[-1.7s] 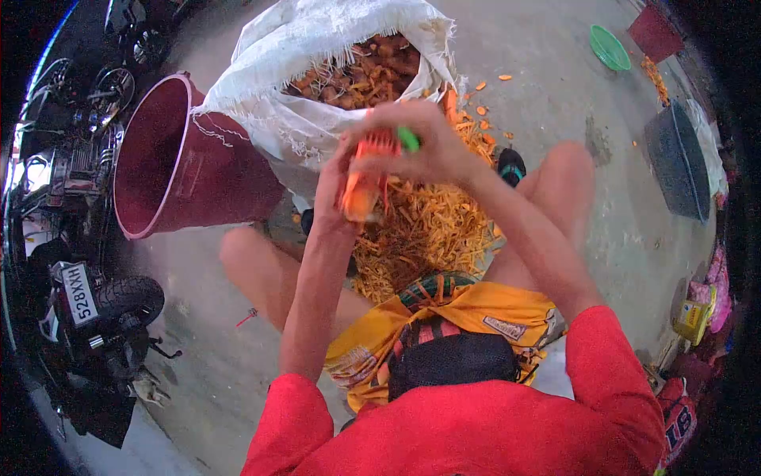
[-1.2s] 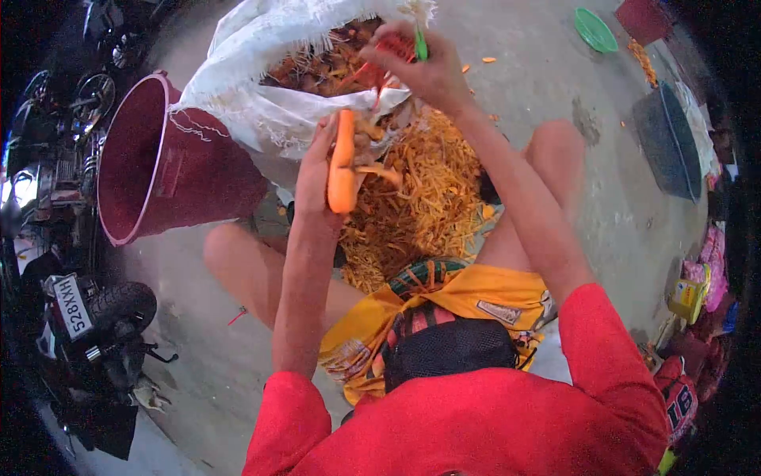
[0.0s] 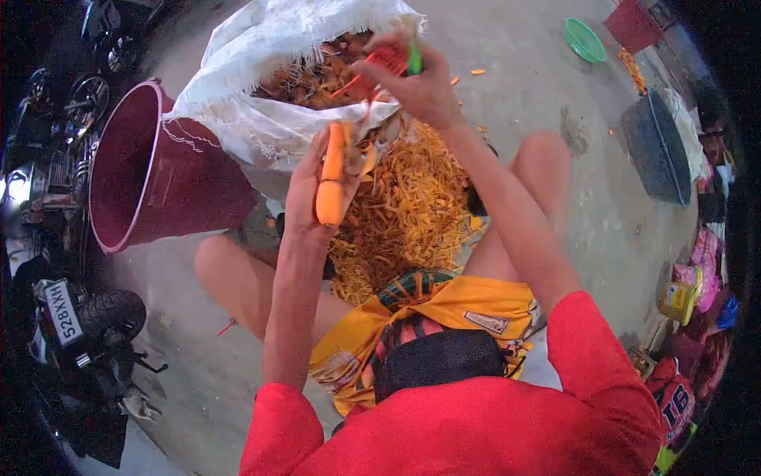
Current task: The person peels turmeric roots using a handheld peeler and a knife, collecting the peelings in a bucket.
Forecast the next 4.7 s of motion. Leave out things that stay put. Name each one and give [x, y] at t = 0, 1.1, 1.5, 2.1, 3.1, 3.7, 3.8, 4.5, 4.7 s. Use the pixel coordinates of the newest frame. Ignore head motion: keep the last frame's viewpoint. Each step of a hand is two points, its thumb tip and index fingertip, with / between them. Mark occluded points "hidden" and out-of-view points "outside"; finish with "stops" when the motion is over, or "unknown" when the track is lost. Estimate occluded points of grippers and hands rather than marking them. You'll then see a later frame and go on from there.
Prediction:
orange plastic peeler: [378, 71] [382, 73] [379, 73] [341, 172] [388, 72] [392, 146] [389, 153] [366, 165] [360, 158]
green utility knife: [414, 54] [423, 53] [417, 54] [376, 144] [423, 51] [383, 111] [377, 119] [355, 121] [347, 116]
orange root with a dark ring: [332, 176] [336, 176] [331, 176] [329, 201] [323, 166] [341, 134] [338, 135] [329, 100] [324, 94]
left hand: [320, 136]/[339, 125] [322, 137]/[339, 130] [312, 135]/[339, 125] [317, 136]/[340, 125] [300, 128]/[320, 123] [333, 144]/[334, 129] [328, 141]/[332, 126] [307, 127]/[311, 117] [299, 124]/[305, 116]
right hand: [356, 77]/[366, 51] [360, 70]/[371, 58] [360, 76]/[370, 63] [328, 172]/[330, 151] [371, 66]/[382, 51] [378, 132]/[383, 115] [376, 141]/[379, 124] [344, 141]/[351, 131] [335, 132]/[352, 126]

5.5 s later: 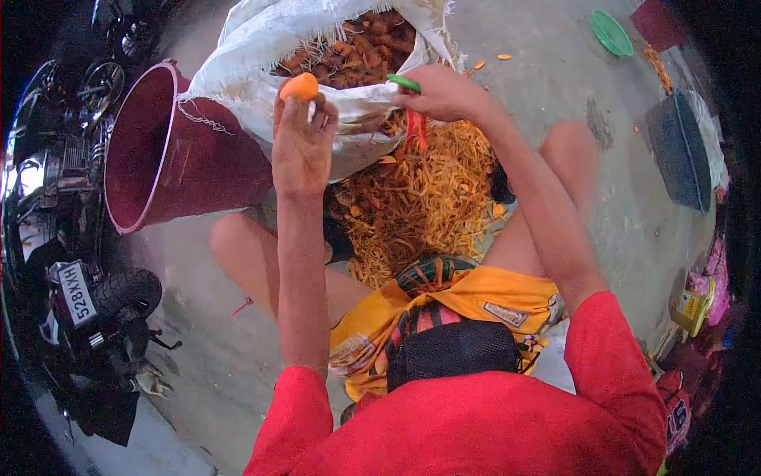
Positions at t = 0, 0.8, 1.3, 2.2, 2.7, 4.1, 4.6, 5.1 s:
orange plastic peeler: [415, 127] [410, 132] [449, 125] [454, 118] [426, 135] [420, 135] [435, 126] [453, 110]
green utility knife: [403, 82] [404, 84] [436, 70] [431, 76] [409, 98] [412, 95] [425, 82] [449, 62]
orange root with a dark ring: [298, 89] [338, 106] hidden hidden hidden hidden hidden hidden
small thin orange root piece: hidden hidden hidden [379, 62] [380, 94] [370, 81] [323, 85] hidden
left hand: [296, 101]/[293, 80] [347, 119]/[330, 99] [184, 96]/[197, 71] [384, 73]/[372, 69] [390, 111]/[373, 97] [360, 91]/[372, 105] [318, 94]/[315, 80] [231, 64]/[241, 54]
right hand: [394, 102]/[411, 94] [393, 105]/[402, 101] [432, 89]/[445, 84] [445, 91]/[446, 80] [420, 107]/[418, 93] [402, 103]/[415, 99] [419, 94]/[435, 91] [441, 77]/[455, 75]

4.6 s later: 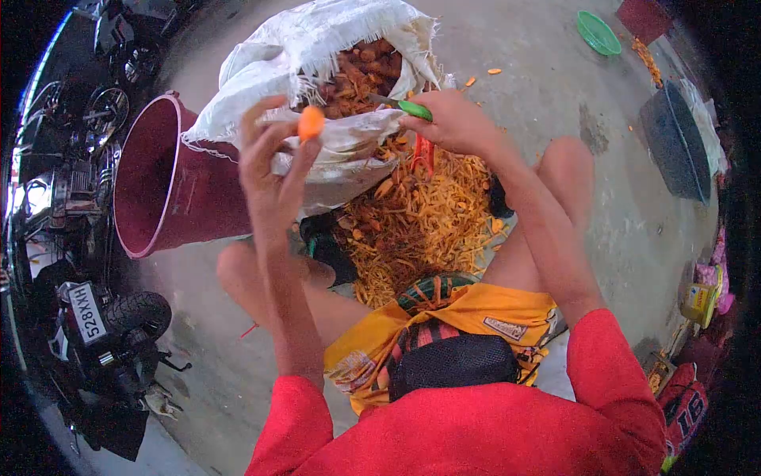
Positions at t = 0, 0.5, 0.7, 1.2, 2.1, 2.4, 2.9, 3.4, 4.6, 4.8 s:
orange plastic peeler: [422, 150] [437, 134] [450, 116] [469, 88] [463, 117] [431, 166] [407, 180] [379, 151] [374, 132] [393, 84]
green utility knife: [410, 108] [430, 87] [450, 70] [473, 51] [455, 77] [420, 123] [397, 140] [417, 119] [403, 111] [425, 66]
long tapered orange root: hidden hidden hidden hidden [332, 95] [348, 154] [352, 148] [342, 165] [346, 174] [351, 178]
left hand: [306, 131]/[302, 118] [227, 103]/[237, 92] [374, 89]/[378, 76] [308, 12]/[310, 13] [325, 100]/[323, 100] [335, 147]/[360, 144] [357, 157]/[354, 151] [322, 139]/[339, 124] [335, 141]/[344, 125] [339, 146]/[353, 138]
right hand: [405, 121]/[420, 116] [423, 103]/[437, 99] [438, 87]/[447, 83] [461, 58]/[470, 57] [453, 88]/[459, 80] [418, 140]/[421, 128] [382, 152]/[383, 142] [364, 163]/[364, 126] [351, 135]/[355, 118] [374, 81]/[379, 67]

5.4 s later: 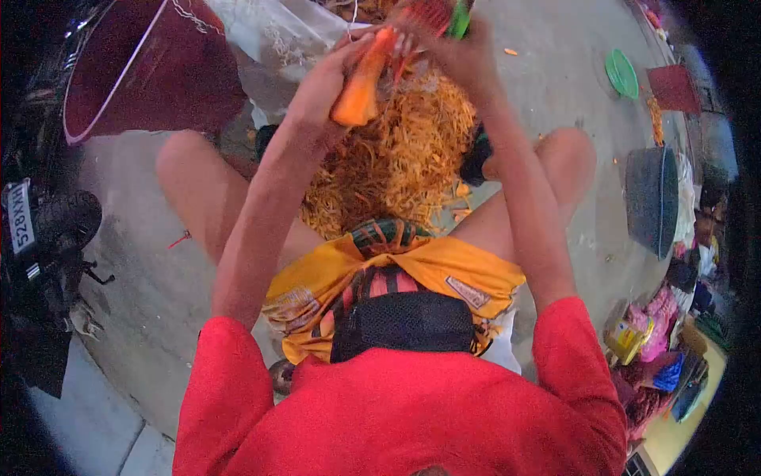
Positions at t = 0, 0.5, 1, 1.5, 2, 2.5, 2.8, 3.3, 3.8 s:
orange plastic peeler: [426, 21] [436, 19] [436, 10] [416, 38] [429, 16] [422, 26] [444, 7] [450, 5] [449, 2]
green utility knife: [460, 18] [486, 14] [482, 11] [467, 25] [473, 7] [476, 16] [497, 2] stops
left hand: [360, 36]/[377, 30] [363, 32]/[380, 26] [354, 43]/[377, 40] [355, 30]/[380, 33] [357, 42]/[372, 41] [363, 34]/[384, 32] [352, 42]/[379, 48] [364, 36]/[381, 33] [360, 35]/[372, 37]
right hand: [400, 15]/[405, 4] [419, 1]/outside [414, 3]/outside [406, 18]/[416, 6] [411, 7]/outside [398, 24]/[410, 5] outside outside outside

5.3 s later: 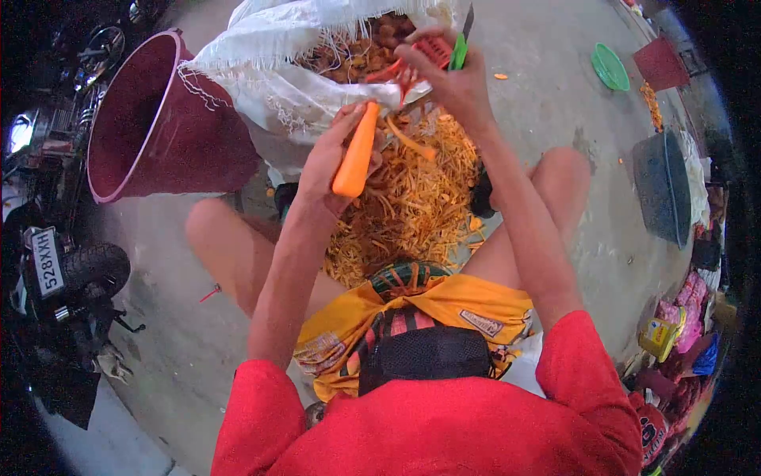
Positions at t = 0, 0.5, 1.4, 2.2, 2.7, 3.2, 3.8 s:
orange plastic peeler: [419, 62] [367, 144] [421, 91] [397, 150] [407, 143] [397, 114] [352, 105]
green utility knife: [460, 48] [413, 121] [437, 60] [395, 104] [405, 94] [389, 109] [366, 132]
long tapered orange root: [357, 151] [350, 173] [332, 126] [348, 103] [345, 117] [126, 107] hidden
left hand: [355, 107]/[366, 107] [352, 98]/[371, 99] [328, 96]/[324, 90] [350, 106]/[348, 95] [344, 120]/[343, 108] [214, 97]/[231, 88] [321, 103]/[343, 104]
right hand: [402, 58]/[411, 46] [358, 143]/[362, 115] [412, 79]/[418, 68] [381, 119]/[388, 110] [389, 111]/[399, 108] [399, 81]/[402, 86] [461, 71]/[448, 36]

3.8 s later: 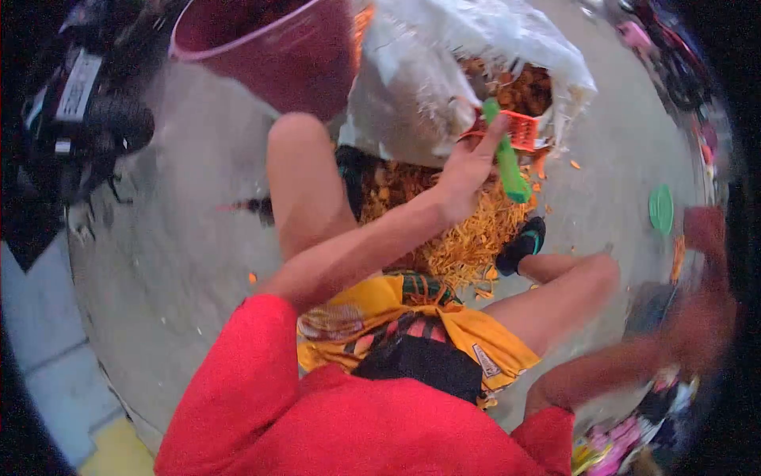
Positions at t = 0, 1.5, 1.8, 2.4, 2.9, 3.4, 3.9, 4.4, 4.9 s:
orange plastic peeler: [510, 130] [529, 186] [529, 191] [527, 193] [527, 195] [529, 196] stops
green utility knife: [507, 157] [518, 198] [518, 200] [517, 202] [516, 204] [516, 206] stops
left hand: [494, 112]/[497, 122] [535, 179]/[527, 184] [535, 182]/[526, 184] [536, 185]/[527, 185] [538, 189]/[527, 187] [540, 192]/[517, 185] [539, 194]/[518, 191] stops
right hand: [607, 167]/[610, 138] [619, 309]/[630, 283] [616, 327]/[628, 303] [616, 347]/[629, 325] [617, 364]/[632, 346] [622, 395]/[638, 383] [623, 408]/[638, 400] [620, 416]/[635, 413] [616, 425]/[630, 425]

